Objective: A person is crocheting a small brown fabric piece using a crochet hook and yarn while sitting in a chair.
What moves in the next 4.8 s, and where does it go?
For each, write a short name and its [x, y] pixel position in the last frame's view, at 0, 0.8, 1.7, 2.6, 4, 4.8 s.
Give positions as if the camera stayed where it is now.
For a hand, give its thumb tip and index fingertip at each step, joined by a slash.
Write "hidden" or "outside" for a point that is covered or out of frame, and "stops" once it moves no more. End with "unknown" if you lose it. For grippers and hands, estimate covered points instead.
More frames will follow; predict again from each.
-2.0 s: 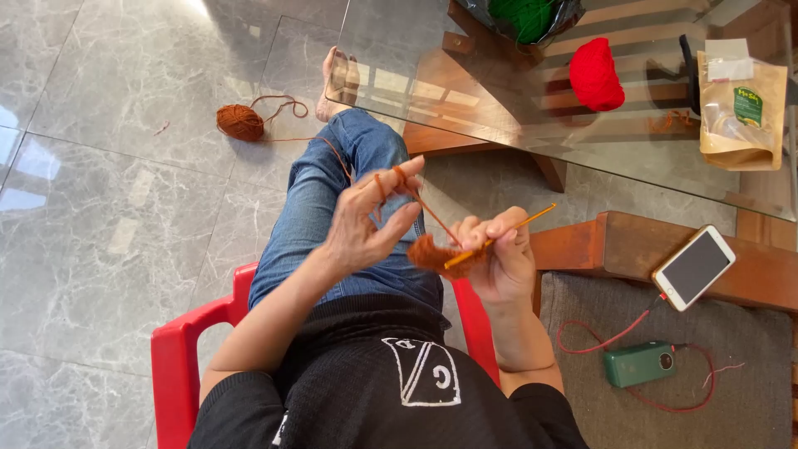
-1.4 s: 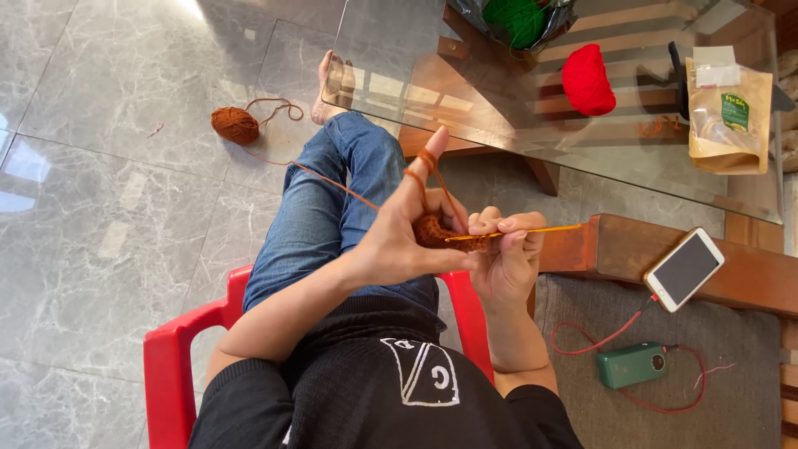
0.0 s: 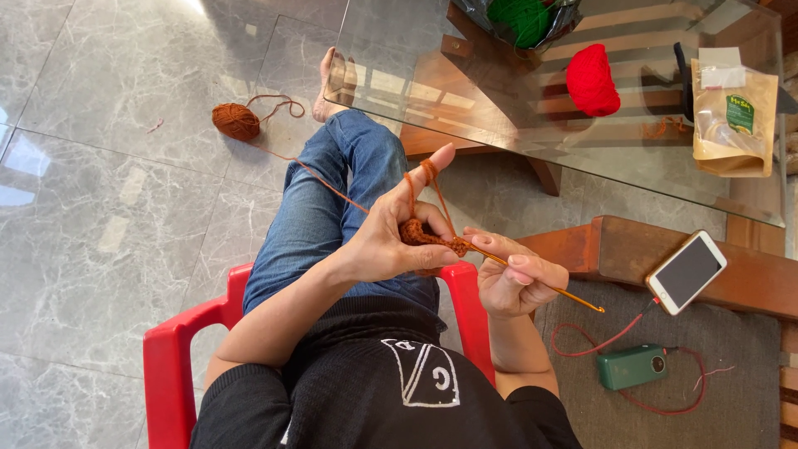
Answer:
orange crochet hook: [529, 276] [545, 263] [514, 261] [539, 238] [493, 263] [540, 244]
small brown crocheted piece: [431, 239] [433, 243] [450, 242] [447, 238] [452, 245] [440, 239]
left hand: [455, 266]/[446, 156] [452, 265]/[474, 206] [473, 241]/[445, 171] [463, 246]/[468, 220] [473, 257]/[464, 193] [466, 250]/[468, 221]
right hand: [524, 281]/[518, 263] [560, 266]/[540, 258] [492, 263]/[491, 250] [551, 241]/[530, 239] [480, 271]/[482, 261] [553, 246]/[533, 244]

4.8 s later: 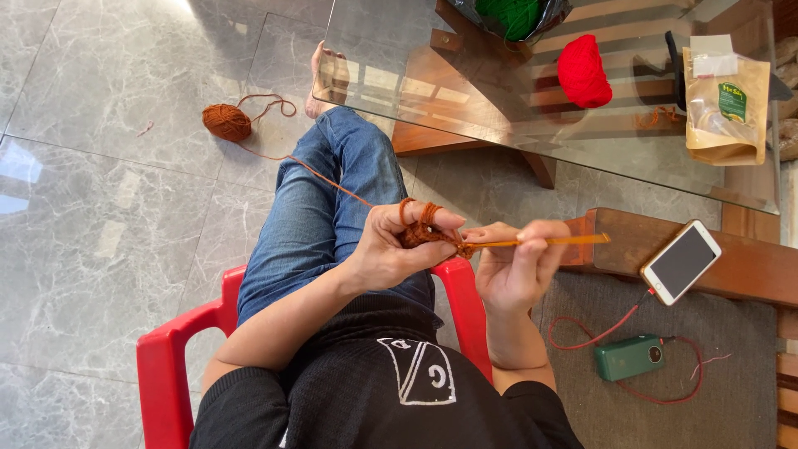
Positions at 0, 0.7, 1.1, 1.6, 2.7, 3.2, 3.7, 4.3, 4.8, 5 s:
orange crochet hook: [534, 242] [503, 238] [496, 252] [512, 259] [539, 276] [539, 258] [521, 290] [539, 273] [538, 269] [523, 225]
left hand: [459, 250]/[460, 221] [461, 244]/[414, 146] [465, 246]/[415, 158] [453, 258]/[426, 152] [451, 258]/[458, 202] [448, 264]/[457, 211] [440, 226]/[439, 245] [455, 265]/[467, 214] [440, 272]/[462, 231] [445, 272]/[463, 224]
right hand: [546, 244]/[527, 242] [506, 239]/[496, 237] [484, 247]/[481, 242] [512, 268]/[507, 254] [546, 280]/[542, 271] [550, 263]/[535, 256] [509, 293]/[503, 276] [531, 281]/[518, 268] [519, 267]/[493, 269] [519, 223]/[515, 230]

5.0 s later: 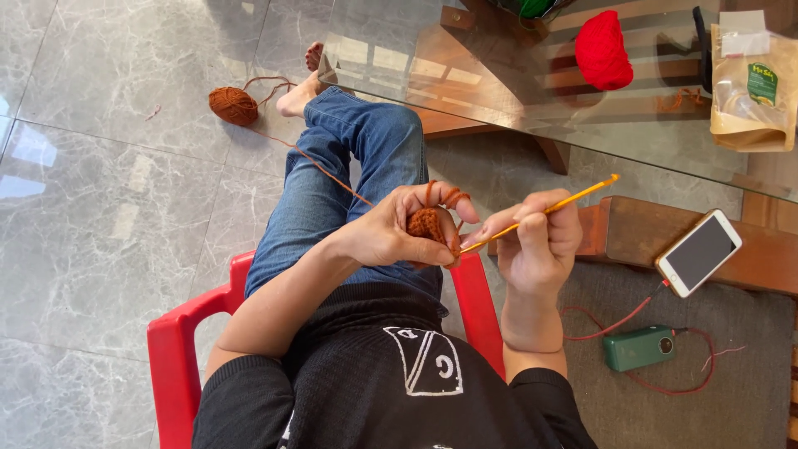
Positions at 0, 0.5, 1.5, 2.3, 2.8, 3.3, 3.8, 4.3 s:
orange crochet hook: [536, 216] [556, 237] [532, 261] [534, 266] [477, 182] [422, 98] [445, 42] [413, 20]
small brown crocheted piece: [426, 231] [437, 221] [424, 235] [422, 242] [403, 200] [345, 118] [308, 79] [297, 57]
left hand: [453, 263]/[472, 214] [476, 236]/[479, 186] [439, 248]/[468, 199] [428, 269]/[469, 228] [442, 207]/[433, 156] [385, 119]/[379, 83] [344, 69]/[335, 49] [336, 46]/[326, 17]
right hand: [532, 213]/[527, 221] [552, 240]/[536, 234] [525, 271]/[521, 260] [531, 280]/[526, 270] [489, 179]/[484, 179] [435, 89]/[435, 86] [451, 35]/[453, 37] [411, 16]/[415, 21]

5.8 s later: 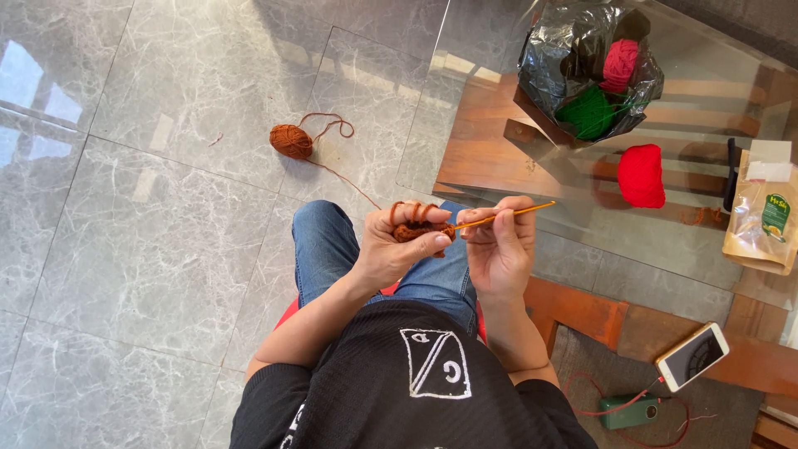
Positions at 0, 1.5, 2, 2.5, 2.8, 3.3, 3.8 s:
orange crochet hook: [504, 216] [512, 233] [492, 228] [496, 223] [491, 263] [500, 230] [519, 235]
small brown crocheted piece: [421, 233] [483, 269] [468, 261] [448, 239] [437, 233] [448, 241] [439, 245]
left hand: [449, 238]/[443, 212] [417, 220]/[393, 234] [419, 235]/[394, 245] [461, 251]/[415, 164] [460, 240]/[405, 166] [457, 248]/[435, 175] [446, 254]/[440, 190]
right hand: [507, 215]/[505, 214] [525, 222]/[511, 228] [501, 218]/[491, 224] [502, 219]/[494, 223] [474, 261]/[469, 249] [515, 229]/[503, 227] [529, 237]/[517, 237]

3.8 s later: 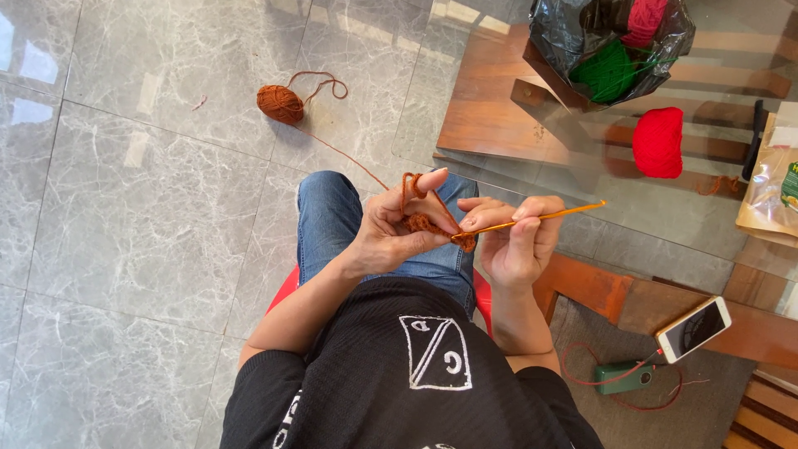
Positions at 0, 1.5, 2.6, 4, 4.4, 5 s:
orange crochet hook: [527, 221] [479, 257] [505, 233] [500, 268] [518, 293] [534, 296]
left hand: [447, 240]/[441, 170] [462, 232]/[413, 153] [463, 239]/[454, 168] [462, 239]/[458, 178] [452, 248]/[465, 200] [471, 253]/[478, 192]
right hand: [539, 223]/[525, 222] [465, 260]/[466, 252] [505, 237]/[502, 230] [493, 288]/[498, 275] [505, 302]/[513, 290] [522, 310]/[524, 292]

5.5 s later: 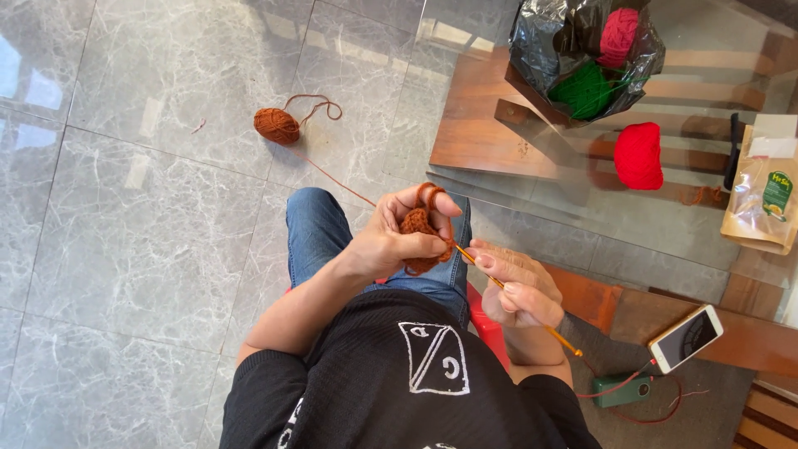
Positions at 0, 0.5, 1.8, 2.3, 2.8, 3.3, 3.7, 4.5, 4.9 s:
orange crochet hook: [514, 297] [550, 260] [536, 248] [511, 230] [493, 258] [515, 224] [534, 238] [540, 268] [503, 295]
small brown crocheted piece: [423, 239] [439, 238] [492, 286] [461, 242] [455, 231] [463, 236] [454, 247] [446, 246] [453, 237]
left hand: [448, 251]/[454, 211] [467, 259]/[470, 239] [375, 233]/[374, 257] [452, 288]/[460, 182] [473, 233]/[432, 165] [465, 249]/[457, 194] [462, 253]/[463, 217] [457, 253]/[457, 233] [470, 240]/[459, 213]
right hand: [509, 311]/[499, 295] [556, 261]/[548, 257] [553, 247]/[538, 245] [513, 230]/[504, 230] [474, 263]/[482, 251] [537, 224]/[522, 221] [552, 240]/[536, 238] [537, 273]/[523, 266] [484, 299]/[496, 287]

